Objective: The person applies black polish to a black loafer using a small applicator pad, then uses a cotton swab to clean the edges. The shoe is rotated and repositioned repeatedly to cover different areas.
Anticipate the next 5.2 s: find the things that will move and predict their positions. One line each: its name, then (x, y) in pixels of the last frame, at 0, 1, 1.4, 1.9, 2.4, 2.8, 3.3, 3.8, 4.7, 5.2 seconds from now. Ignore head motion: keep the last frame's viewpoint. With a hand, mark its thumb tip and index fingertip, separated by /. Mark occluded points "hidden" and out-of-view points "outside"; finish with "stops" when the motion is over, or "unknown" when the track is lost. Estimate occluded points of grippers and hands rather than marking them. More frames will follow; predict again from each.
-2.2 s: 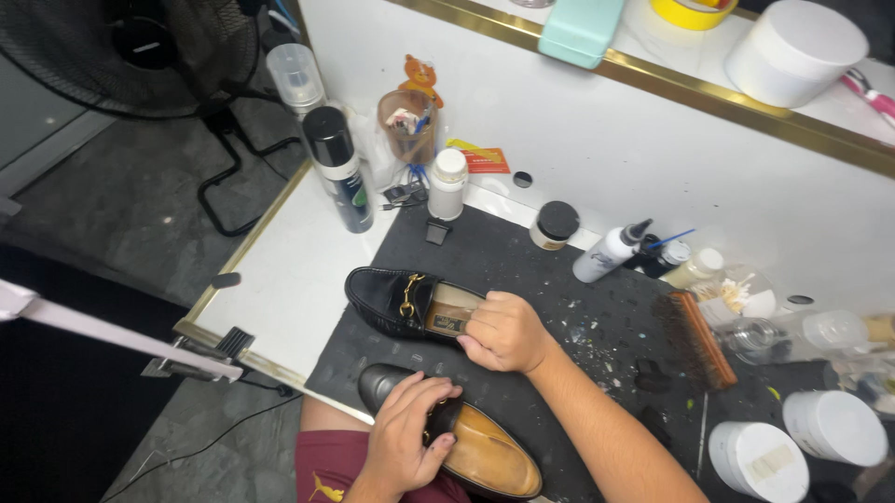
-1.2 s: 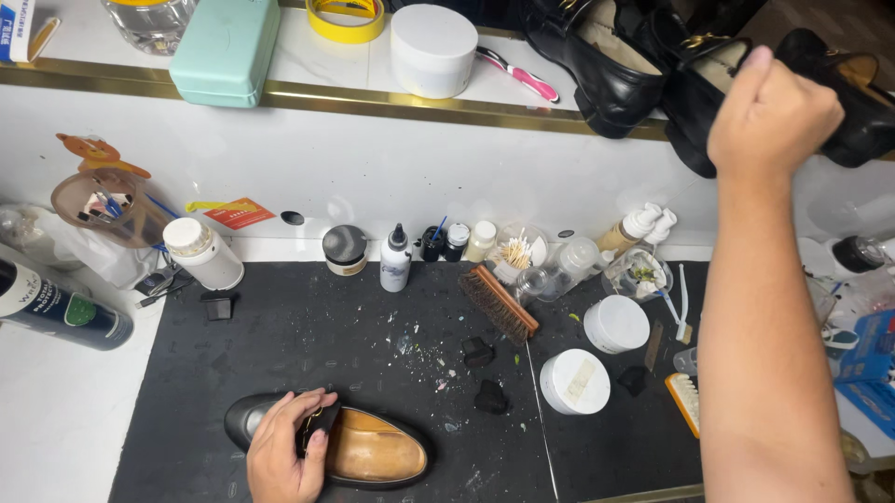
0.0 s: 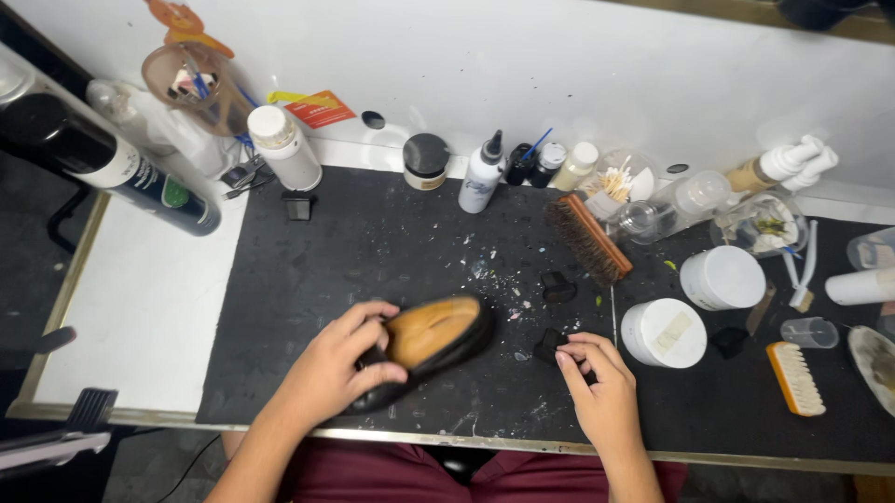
black loafer with tan insole: (406, 349) (399, 302) (396, 309) (361, 302) (347, 325) stops
white jar of black polish: (652, 335) (652, 335) (657, 330) (593, 337) (493, 351) (497, 311) (515, 293) (533, 304) (548, 297) (554, 294)
white polish jar lid: (673, 333) (673, 333) (676, 328) (616, 339) (492, 339) (503, 305) (510, 277) (452, 329) (474, 263) (474, 263)
small black applicator pad: (551, 345) (573, 370) (573, 370) (573, 370) (573, 370) (573, 370) (573, 370) (598, 360) (619, 352) (628, 302)
left hand: (401, 377)/(373, 351) (376, 273)/(381, 287) (367, 282)/(402, 303) (371, 316)/(342, 307) (509, 361)/(501, 311) (530, 358)/(480, 323) (538, 289)/(486, 239) (477, 367)/(423, 316) (534, 339)/(521, 262) (479, 402)/(463, 378)
right hand: (562, 356)/(562, 349) (618, 371)/(618, 342) (636, 353)/(724, 335) (574, 368)/(671, 333) (473, 372)/(542, 287) (495, 335)/(573, 279) (489, 335)/(574, 274) (605, 363)/(617, 327) (626, 363)/(628, 345) (637, 311)/(630, 292)

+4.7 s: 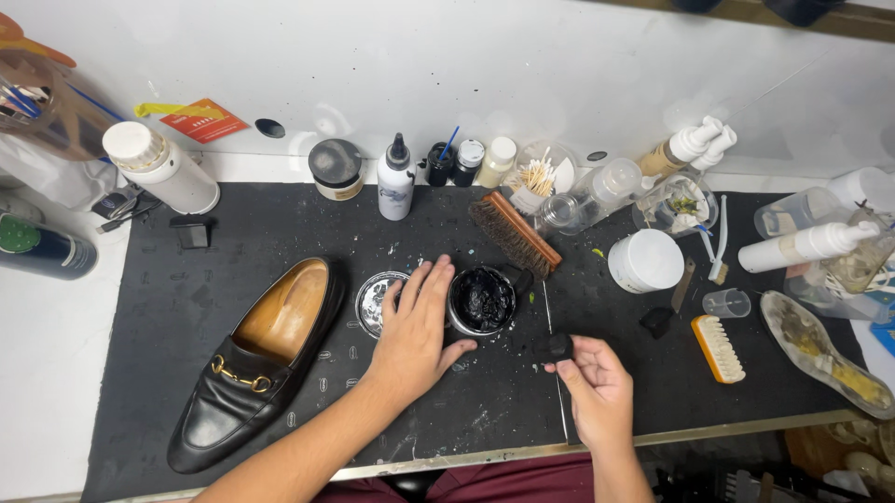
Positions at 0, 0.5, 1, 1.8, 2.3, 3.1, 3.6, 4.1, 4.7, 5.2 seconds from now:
black loafer with tan insole: (257, 366) (257, 366) (257, 366) (293, 366) (311, 384) (322, 374) stops
small black applicator pad: (557, 348) (558, 299) (484, 300) (489, 312) (429, 338) (409, 329) (387, 350) (377, 356) (380, 356) (397, 336)
left hand: (469, 348)/(447, 270) (419, 420)/(399, 398) (345, 368)/(329, 350) (300, 337)/(298, 331) (353, 338)/(340, 330) (372, 319)/(329, 331) (368, 318)/(344, 330) (369, 318)/(330, 330) stops
right hand: (563, 358)/(564, 339) (568, 307)/(560, 288) (489, 315)/(484, 294) (487, 318)/(486, 301) (428, 350)/(429, 330) (403, 341)/(409, 323) (389, 350)/(394, 334) (383, 353)/(392, 336) (388, 352)/(394, 336) (397, 341)/(399, 325)

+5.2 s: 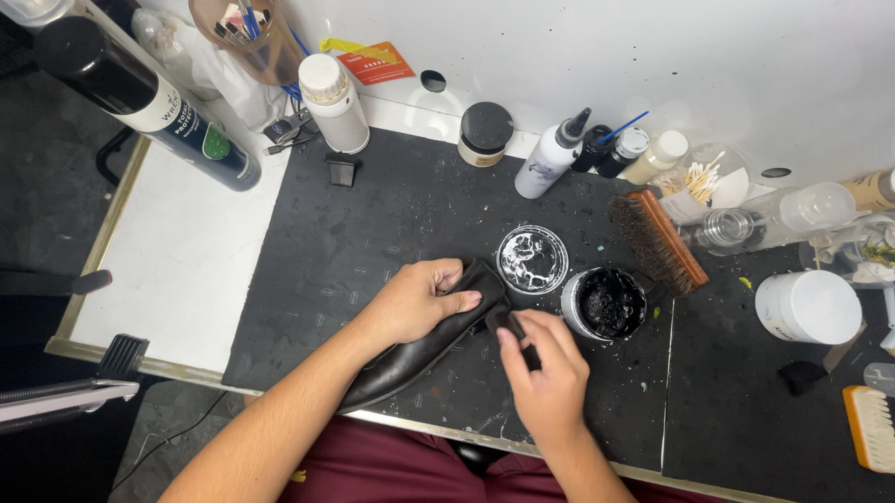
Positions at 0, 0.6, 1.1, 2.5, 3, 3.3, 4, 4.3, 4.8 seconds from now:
black loafer with tan insole: (427, 342) (426, 341) (425, 340) (423, 337) (421, 334) (421, 334) (420, 335) (422, 335) (444, 321)
small black applicator pad: (508, 326) (493, 334) (466, 358) (488, 319) (468, 327) (457, 348) (439, 377) (427, 397) (626, 307)
left hand: (479, 297)/(435, 299) (478, 297)/(439, 301) (478, 292)/(442, 298) (450, 298)/(449, 264) (447, 297)/(447, 262) (447, 297)/(447, 263) (449, 296)/(448, 262) (447, 294)/(445, 258) (453, 287)/(401, 240)
right hand: (506, 330)/(512, 315) (488, 343)/(499, 328) (470, 365)/(481, 351) (488, 326)/(494, 309) (467, 341)/(474, 323) (456, 356)/(465, 340) (446, 373)/(456, 355) (441, 389)/(451, 372) (622, 319)/(630, 302)

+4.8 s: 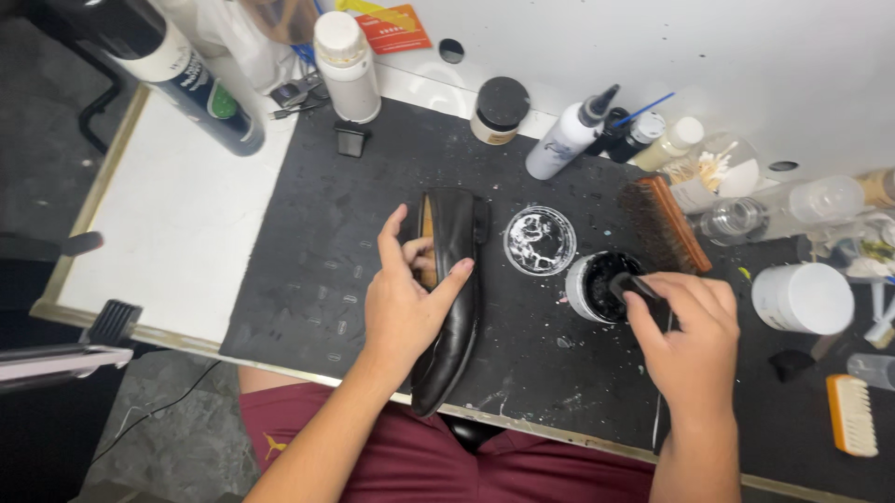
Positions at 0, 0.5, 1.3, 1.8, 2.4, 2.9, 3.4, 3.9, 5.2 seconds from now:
black loafer with tan insole: (450, 296) (446, 294) (445, 294) (442, 295) (441, 295) (442, 294) (445, 298) (439, 273) (436, 278)
small black applicator pad: (631, 288) (608, 284) (488, 334) (486, 336) (489, 324) (474, 371) (462, 405) (615, 283) (506, 367)
left hand: (461, 262)/(408, 211) (452, 263)/(423, 253) (453, 263)/(442, 261) (451, 264)/(441, 262) (450, 264)/(442, 259) (451, 263)/(441, 258) (453, 264)/(444, 261) (463, 259)/(431, 240) (481, 267)/(443, 242)
right hand: (626, 299)/(636, 284) (606, 294)/(613, 281) (494, 337)/(498, 315) (492, 345)/(494, 322) (490, 343)/(494, 323) (477, 377)/(482, 359) (473, 401)/(477, 382) (613, 295)/(619, 276) (513, 384)/(514, 364)

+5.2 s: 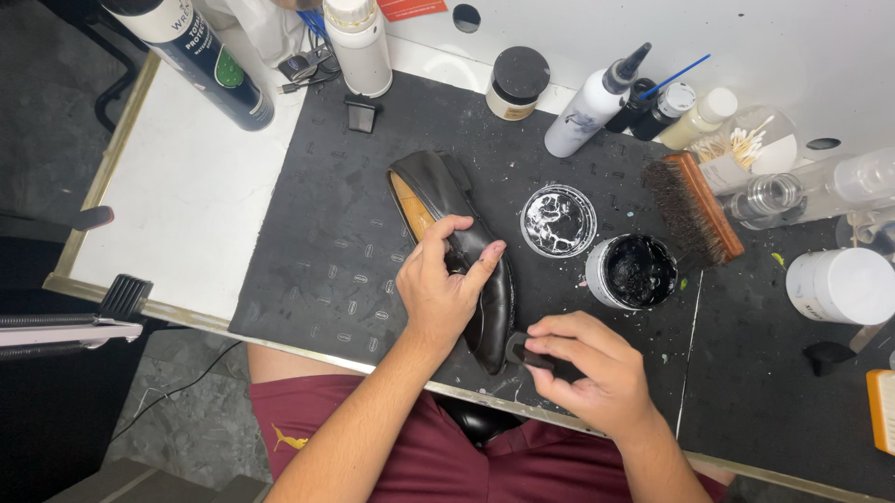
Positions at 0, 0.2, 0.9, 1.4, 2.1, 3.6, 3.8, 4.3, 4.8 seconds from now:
black loafer with tan insole: (454, 258) (455, 259) (452, 261) (458, 261) (427, 266) (430, 248) stops
small black applicator pad: (526, 351) (522, 373) (518, 374) (537, 377) (539, 336) (529, 320) (538, 310) (533, 316) (539, 331)
left hand: (501, 248)/(462, 222) (501, 247)/(461, 222) (497, 247)/(462, 223) (498, 242)/(459, 232) (471, 268)/(448, 241) (467, 242)/(434, 218) stops
right hand: (532, 368)/(534, 347) (530, 378)/(531, 359) (529, 387)/(529, 366) (538, 384)/(544, 367) (541, 351)/(550, 331) (538, 329)/(538, 312) (544, 323)/(547, 306) (539, 327)/(540, 310) (552, 336)/(554, 320)

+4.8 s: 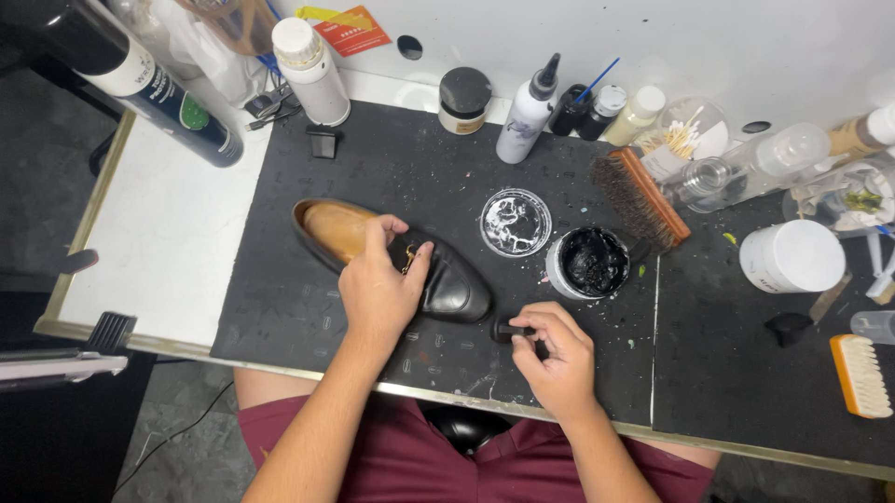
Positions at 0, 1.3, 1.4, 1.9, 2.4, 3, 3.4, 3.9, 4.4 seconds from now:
black loafer with tan insole: (392, 261) (387, 285) (387, 285) (389, 286) (388, 286) (388, 286) (379, 297) (376, 308) (379, 307)
small black applicator pad: (508, 330) (516, 302) (517, 302) (518, 301) (511, 309) (515, 299) (523, 305) (522, 300) (529, 290)
left hand: (428, 247)/(395, 227) (422, 269)/(402, 239) (422, 269)/(401, 240) (423, 270)/(402, 240) (423, 270)/(402, 240) (421, 273)/(401, 244) (413, 270)/(384, 248) (427, 318)/(397, 286) (419, 278)/(379, 252)
right hand: (522, 334)/(520, 318) (525, 312)/(525, 294) (524, 311)/(525, 294) (524, 310)/(523, 294) (523, 315)/(520, 300) (523, 313)/(522, 297) (531, 317)/(533, 300) (525, 313)/(530, 295) (534, 302)/(535, 282)

